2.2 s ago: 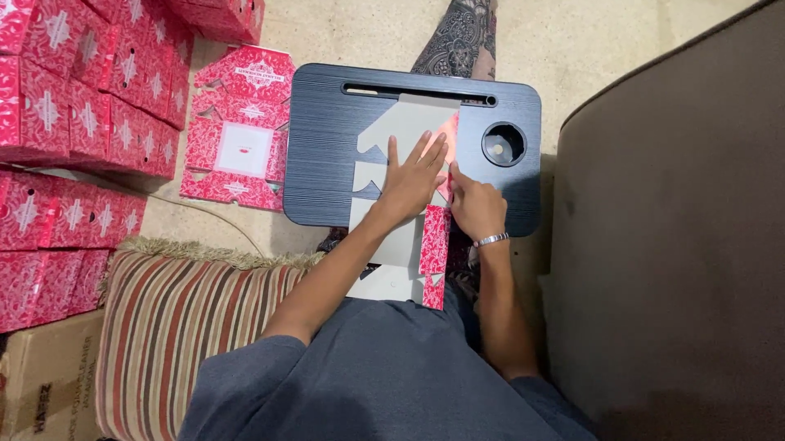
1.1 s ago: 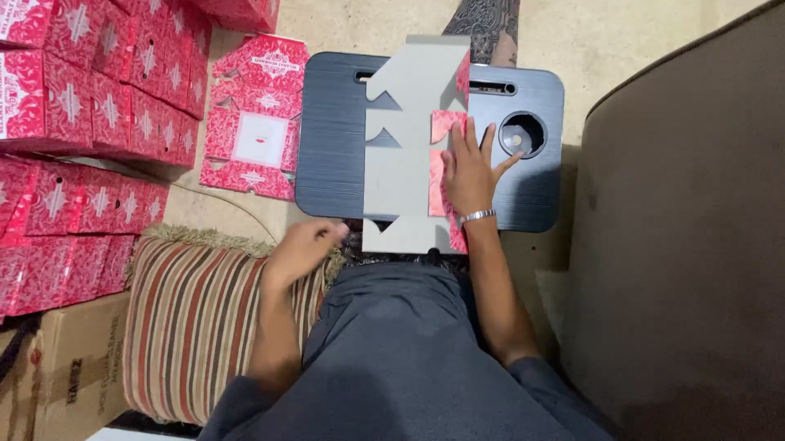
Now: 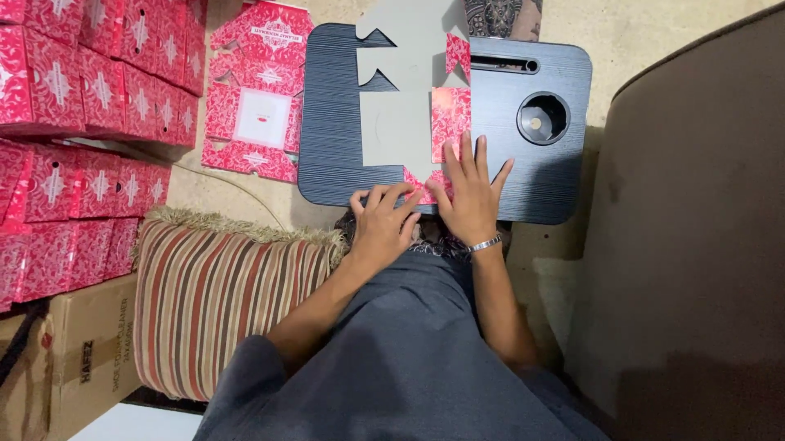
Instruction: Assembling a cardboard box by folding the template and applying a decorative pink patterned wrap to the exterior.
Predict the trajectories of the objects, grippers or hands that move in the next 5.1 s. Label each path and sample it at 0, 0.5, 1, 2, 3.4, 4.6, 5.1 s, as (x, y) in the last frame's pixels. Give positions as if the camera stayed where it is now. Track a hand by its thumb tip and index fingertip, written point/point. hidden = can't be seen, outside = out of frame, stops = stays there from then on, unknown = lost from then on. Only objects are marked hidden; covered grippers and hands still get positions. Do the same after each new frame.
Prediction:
pink patterned cardboard box: (417, 98) (417, 102) (419, 103) (424, 99) (435, 105) (444, 101) (448, 100)
left hand: (417, 214)/(422, 195) (412, 242)/(406, 203) (420, 222)/(409, 190) (419, 214)/(412, 197) (419, 213)/(400, 174) (440, 158)/(411, 115) (454, 136)/(421, 91)
right hand: (427, 178)/(445, 143) (428, 176)/(447, 145) (435, 177)/(453, 145) (436, 177)/(455, 146) (426, 188)/(429, 156) stops

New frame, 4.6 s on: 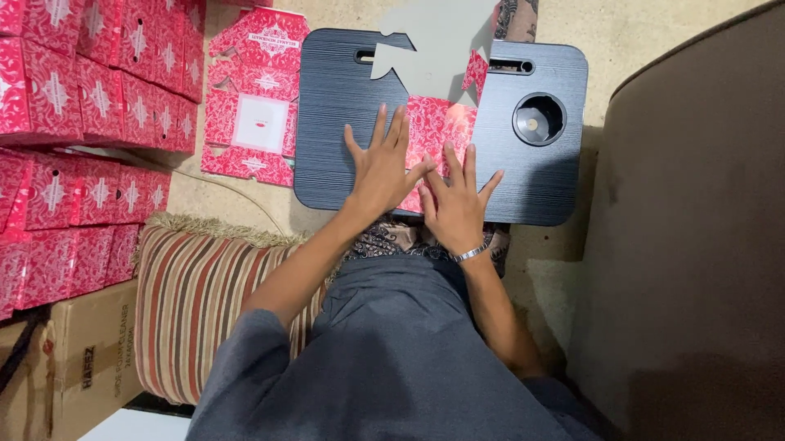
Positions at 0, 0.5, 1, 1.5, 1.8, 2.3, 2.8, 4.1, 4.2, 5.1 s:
pink patterned cardboard box: (439, 104) (443, 103) (420, 107) (413, 147) (406, 164) (411, 166) (405, 163) (406, 164) (406, 165) (416, 179)
left hand: (436, 162)/(407, 119) (449, 140)/(417, 95) (426, 196)/(401, 147) (408, 207)/(382, 153) (383, 163)/(337, 116) (380, 157)/(342, 117) (397, 171)/(400, 148) (395, 198)/(381, 115) (395, 196)/(383, 112) (387, 143)/(339, 101)
right hand: (422, 186)/(423, 160) (421, 185)/(424, 160) (416, 196)/(424, 162) (407, 285)/(419, 206) (407, 253)/(419, 231) (410, 222)/(445, 136) (392, 206)/(424, 135) (385, 205)/(400, 153) (385, 205)/(400, 153) (396, 215)/(407, 169)

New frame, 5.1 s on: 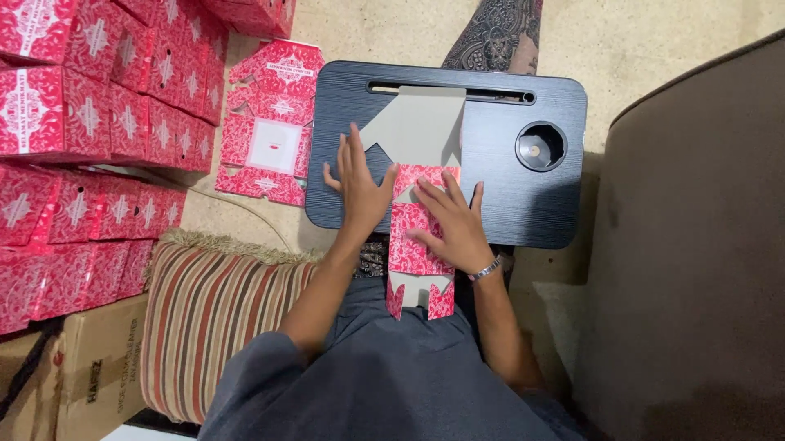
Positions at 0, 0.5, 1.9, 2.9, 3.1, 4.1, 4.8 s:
pink patterned cardboard box: (423, 200) (424, 197) (425, 196) (425, 196) (424, 197) (425, 196) (378, 143)
left hand: (396, 165)/(352, 126) (408, 173)/(386, 125) (408, 189)/(405, 165) (409, 121)/(398, 91) (407, 127)/(399, 95) (407, 200)/(411, 167) (377, 162)/(368, 147)
right hand: (403, 234)/(415, 191) (413, 197)/(418, 176) (414, 189)/(417, 146) (412, 186)/(417, 144) (413, 187)/(417, 145) (428, 186)/(451, 134) (528, 192)/(493, 183)

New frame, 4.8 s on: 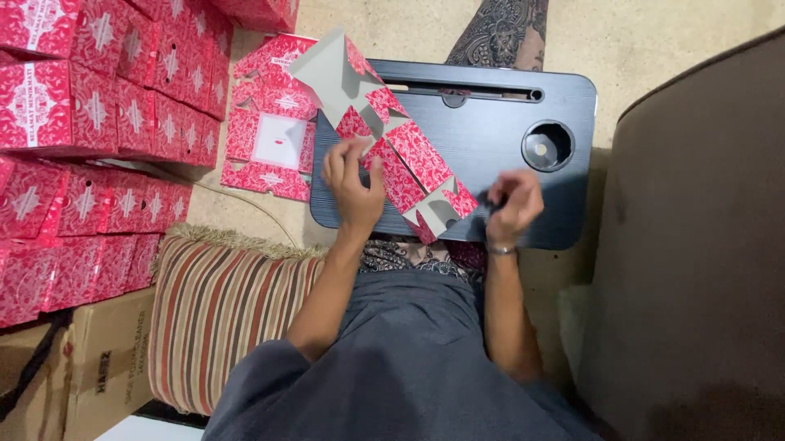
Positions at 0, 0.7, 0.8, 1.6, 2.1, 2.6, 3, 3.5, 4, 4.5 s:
pink patterned cardboard box: (383, 137) (393, 136) (393, 135) (409, 138) (411, 162) (410, 166) (413, 160) (414, 162) (417, 153) (426, 147)
left hand: (381, 157)/(372, 141) (408, 172)/(393, 141) (407, 172)/(395, 142) (432, 178)/(430, 153) (446, 197)/(444, 191) (452, 212)/(446, 212) (418, 197)/(417, 190) (391, 192)/(385, 177) (432, 194)/(441, 189) (447, 203)/(458, 191)
right hand: (533, 187)/(498, 178) (439, 218)/(451, 217) (448, 206)/(463, 212) (461, 195)/(472, 202) (453, 206)/(466, 188) (444, 222)/(462, 194) (462, 203)/(472, 209) (464, 200)/(472, 206) (455, 202)/(470, 208) (449, 201)/(462, 205)

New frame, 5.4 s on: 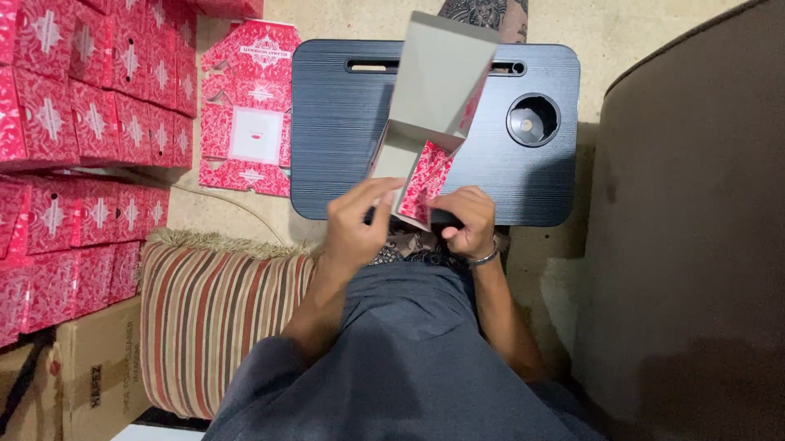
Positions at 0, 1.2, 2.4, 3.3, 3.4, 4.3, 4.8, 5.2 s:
pink patterned cardboard box: (429, 129) (446, 136) (485, 141) (489, 139) (490, 138) (495, 138) (496, 140) (478, 138)
left hand: (390, 194)/(405, 189) (417, 203)/(432, 167) (427, 206)/(422, 186) (424, 177)/(425, 158) (425, 176)/(428, 154) (424, 174)/(441, 153) (431, 178)/(453, 164) (416, 199)/(415, 173)
right hand: (446, 244)/(429, 207) (445, 185)/(452, 172) (446, 186)/(452, 180) (446, 182)/(451, 183) (445, 182)/(450, 184) (449, 182)/(452, 183) (448, 184)/(449, 183) (454, 203)/(455, 189)

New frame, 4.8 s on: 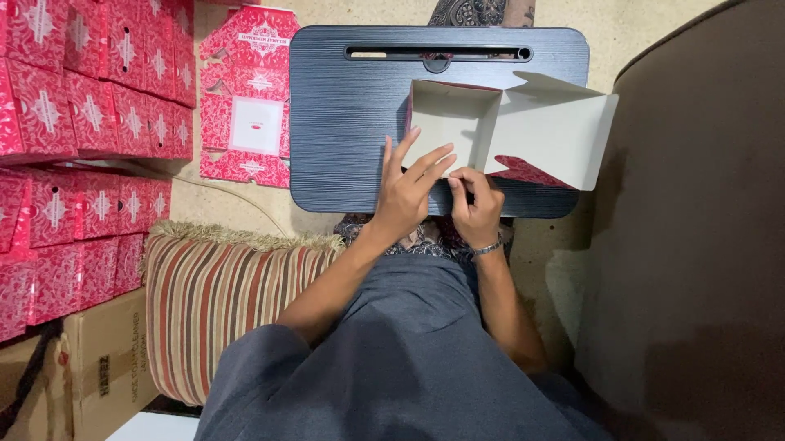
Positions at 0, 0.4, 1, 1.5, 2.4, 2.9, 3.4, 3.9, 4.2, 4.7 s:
pink patterned cardboard box: (500, 131) (482, 129) (478, 128) (448, 151) (420, 214) (407, 242) (407, 260) (413, 280) (406, 276) (403, 284)
left hand: (434, 171)/(456, 156) (418, 192)/(417, 166) (416, 170)/(395, 118) (403, 197)/(397, 161) (398, 171)/(392, 111) (375, 208)/(388, 170) (394, 237)/(384, 224) (429, 261)/(415, 255) (403, 256)/(417, 258) (389, 244)/(406, 235)
right hand: (451, 176)/(452, 175) (457, 196)/(458, 181) (506, 193)/(478, 188) (516, 192)/(493, 170) (505, 194)/(519, 127) (469, 208)/(467, 189) (467, 227)/(451, 226) (412, 273)/(429, 263) (410, 273)/(420, 271) (441, 261)/(449, 248)

